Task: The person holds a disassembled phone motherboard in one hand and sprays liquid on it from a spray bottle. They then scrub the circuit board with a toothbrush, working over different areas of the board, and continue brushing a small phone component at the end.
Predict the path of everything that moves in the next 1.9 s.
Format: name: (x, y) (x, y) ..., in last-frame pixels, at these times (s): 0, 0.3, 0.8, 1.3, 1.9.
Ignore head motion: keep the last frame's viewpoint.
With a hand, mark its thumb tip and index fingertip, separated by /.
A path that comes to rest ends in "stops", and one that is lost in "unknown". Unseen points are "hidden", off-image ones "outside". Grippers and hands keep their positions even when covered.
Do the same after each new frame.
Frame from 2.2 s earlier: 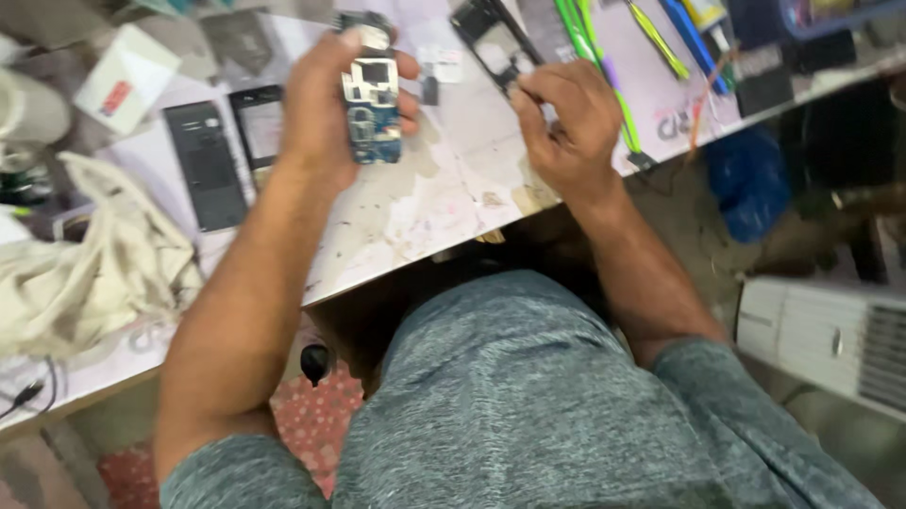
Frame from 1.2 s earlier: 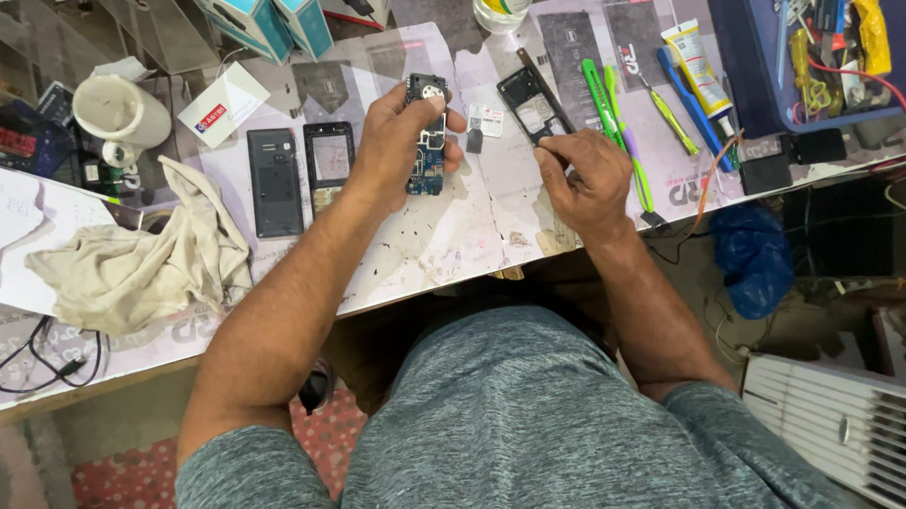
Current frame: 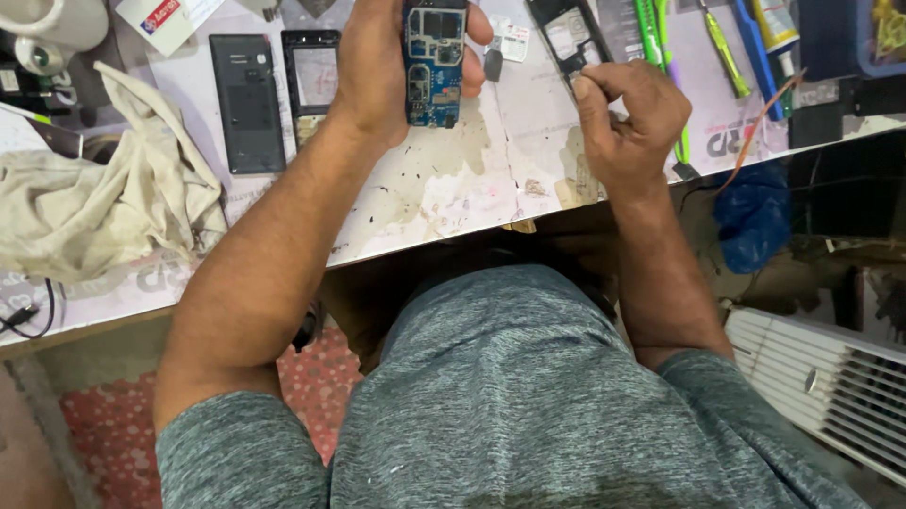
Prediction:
left hand: outside/(469, 26) outside/(476, 34) outside/(470, 47) outside/(468, 43) outside/(470, 2)

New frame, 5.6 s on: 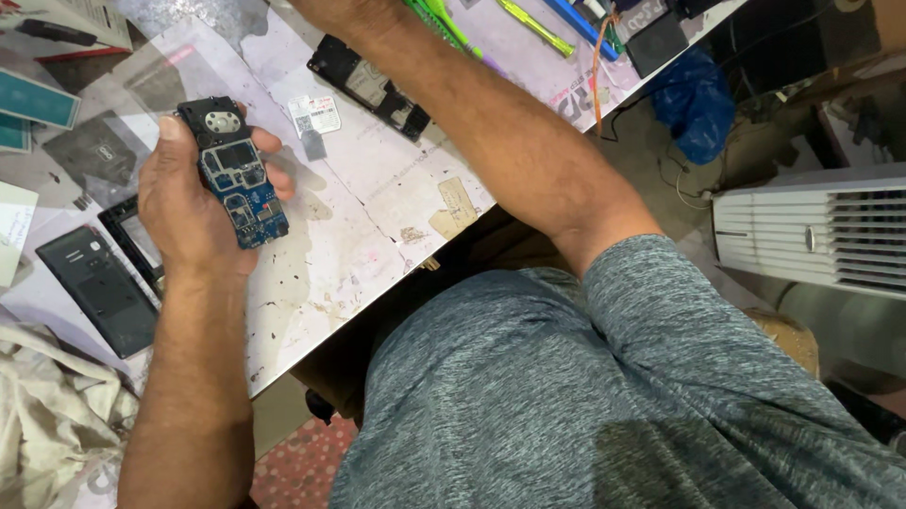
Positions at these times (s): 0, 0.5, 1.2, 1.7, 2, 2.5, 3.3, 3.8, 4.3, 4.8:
blue phone motherboard: (235, 173) (232, 171) (193, 172) (197, 180) (202, 192) (206, 190) (207, 189) (208, 185) (202, 177) (200, 185)
clear spray bottle: hidden hidden (365, 250) (318, 257) (304, 255) (292, 256) (284, 265) (282, 281) (320, 286) (285, 260)
left hand: (158, 117)/(234, 122) (156, 125)/(235, 124) (95, 126)/(184, 97) (111, 129)/(186, 123) (133, 145)/(199, 143) (133, 145)/(214, 146) (134, 142)/(202, 137) (137, 141)/(199, 131) (116, 125)/(190, 126) (119, 130)/(204, 137)

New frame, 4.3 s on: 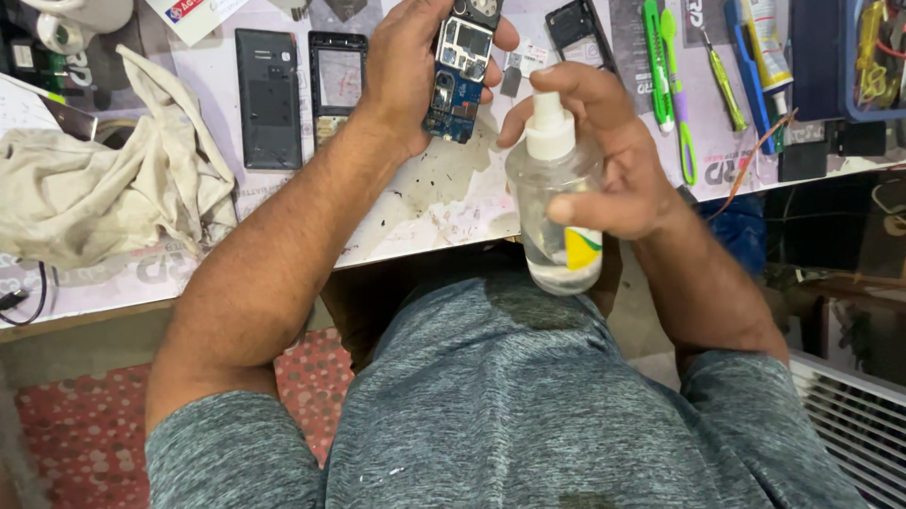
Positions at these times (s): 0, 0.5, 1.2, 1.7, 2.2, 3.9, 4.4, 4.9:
clear spray bottle: (556, 195) (540, 159) (553, 151) (569, 127) (580, 133) hidden hidden hidden
green and purple toothbrush: (679, 102) (679, 102) (679, 102) (679, 102) (679, 102) (679, 102) (679, 102) (738, 81)
right hand: (545, 213)/(542, 83) (503, 173)/(529, 83) (519, 164)/(550, 70) (535, 136)/(582, 37) (543, 142)/(597, 51) unknown

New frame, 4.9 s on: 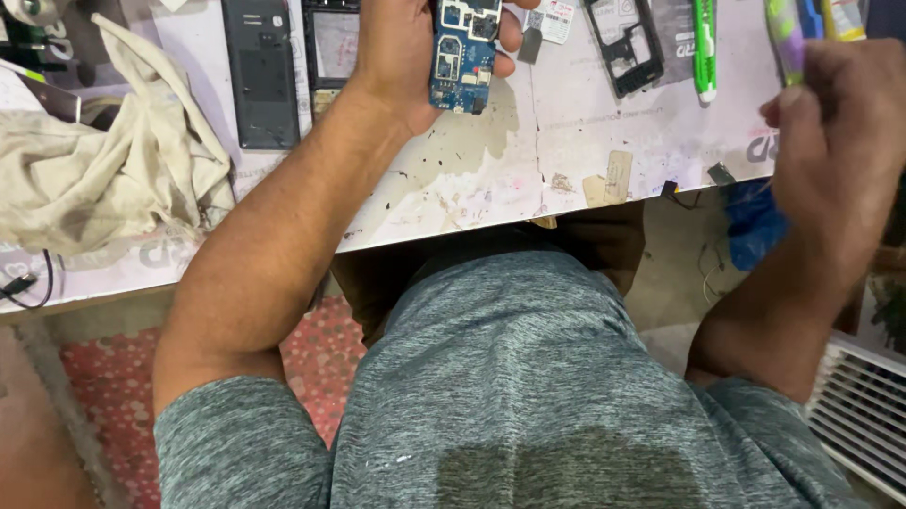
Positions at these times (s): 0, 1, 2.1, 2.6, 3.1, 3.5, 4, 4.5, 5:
blue phone motherboard: (466, 31) (493, 54) (480, 56) (477, 54) (483, 55) (484, 53) (482, 52) (478, 59) (469, 68)
green and purple toothbrush: (790, 54) (569, 93) (566, 117) (551, 75) (600, 70) (560, 76) (585, 68) (542, 115) (525, 129)
left hand: outside outside outside outside outside outside outside outside/(527, 20) outside/(527, 34)
right hand: (782, 97)/(781, 67) (618, 102)/(594, 79) (605, 123)/(592, 103) (588, 94)/(578, 71) (624, 94)/(610, 81) (594, 92)/(585, 70) (601, 100)/(577, 86) (595, 111)/(571, 101) (575, 129)/(557, 111)

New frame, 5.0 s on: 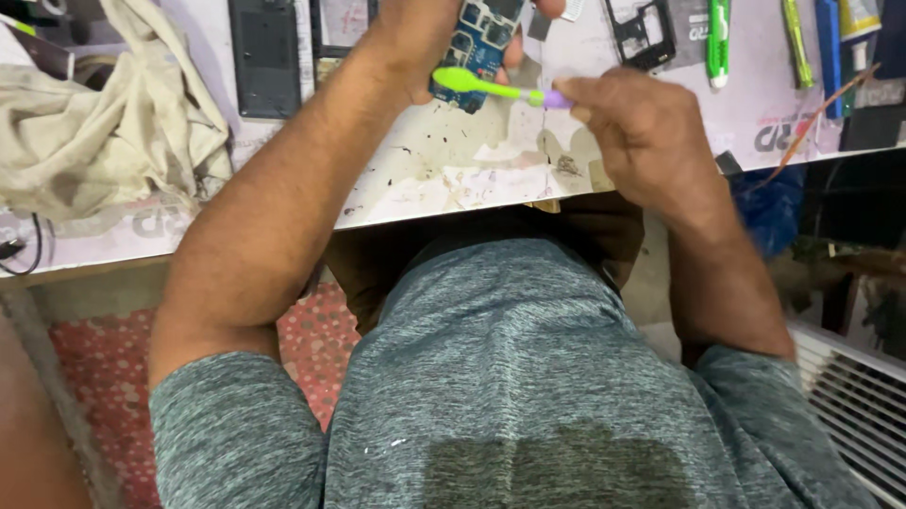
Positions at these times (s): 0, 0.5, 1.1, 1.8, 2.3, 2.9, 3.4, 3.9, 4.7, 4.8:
blue phone motherboard: (480, 34) (478, 37) (488, 36) (487, 36) (482, 35) (480, 39) (488, 36) (500, 39) stops
green and purple toothbrush: (538, 96) (540, 102) (558, 105) (558, 100) (566, 105) (575, 105) (575, 99) (613, 62) (590, 52) (581, 58)
left hand: outside/(541, 1) outside/(531, 13) outside/(541, 10) outside/(543, 8) outside/(538, 10) outside/(535, 16) outside outside stops
right hand: (587, 103)/(570, 84) (580, 112)/(568, 96) (591, 118)/(572, 105) (593, 107)/(579, 97) (603, 115)/(591, 99) (622, 105)/(606, 94) (626, 102)/(611, 90) (651, 76)/(641, 56) (621, 72)/(610, 55) (619, 74)/(606, 57)

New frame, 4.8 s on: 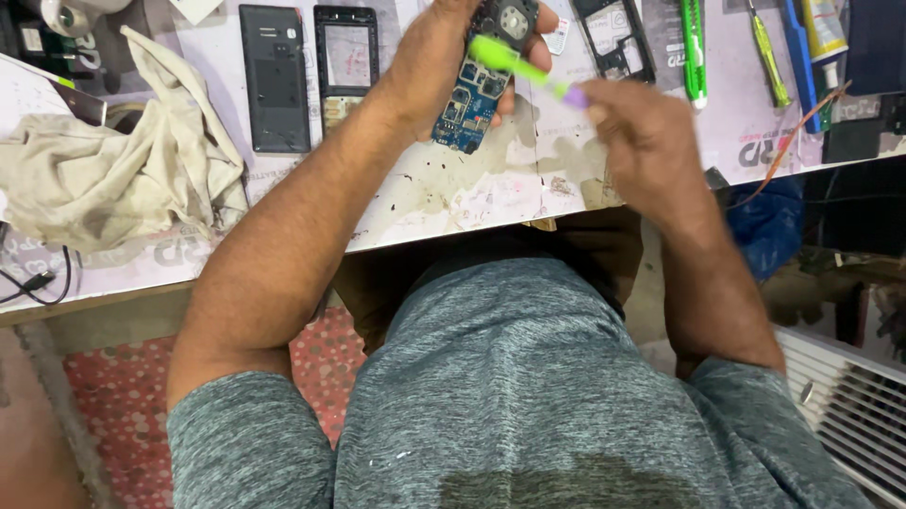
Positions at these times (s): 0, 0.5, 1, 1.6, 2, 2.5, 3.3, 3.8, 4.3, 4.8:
blue phone motherboard: (484, 73) (480, 75) (478, 75) (482, 80) (479, 73) (452, 37) outside outside outside outside
green and purple toothbrush: (561, 91) (542, 115) (549, 107) (536, 122) (557, 102) (524, 114) (511, 68) (508, 83) (512, 44) (487, 56)
left hand: outside/(543, 27) outside/(537, 23) outside/(537, 25) outside/(546, 30) outside/(531, 20) outside/(481, 4) outside outside outside outside
right hand: (596, 103)/(583, 88) (582, 124)/(564, 108) (583, 120)/(561, 111) (586, 116)/(571, 109) (585, 113)/(566, 109) (556, 130)/(551, 121) (529, 102)/(525, 100) (530, 98)/(531, 102) (534, 64)/(531, 61) (522, 84)/(518, 56)

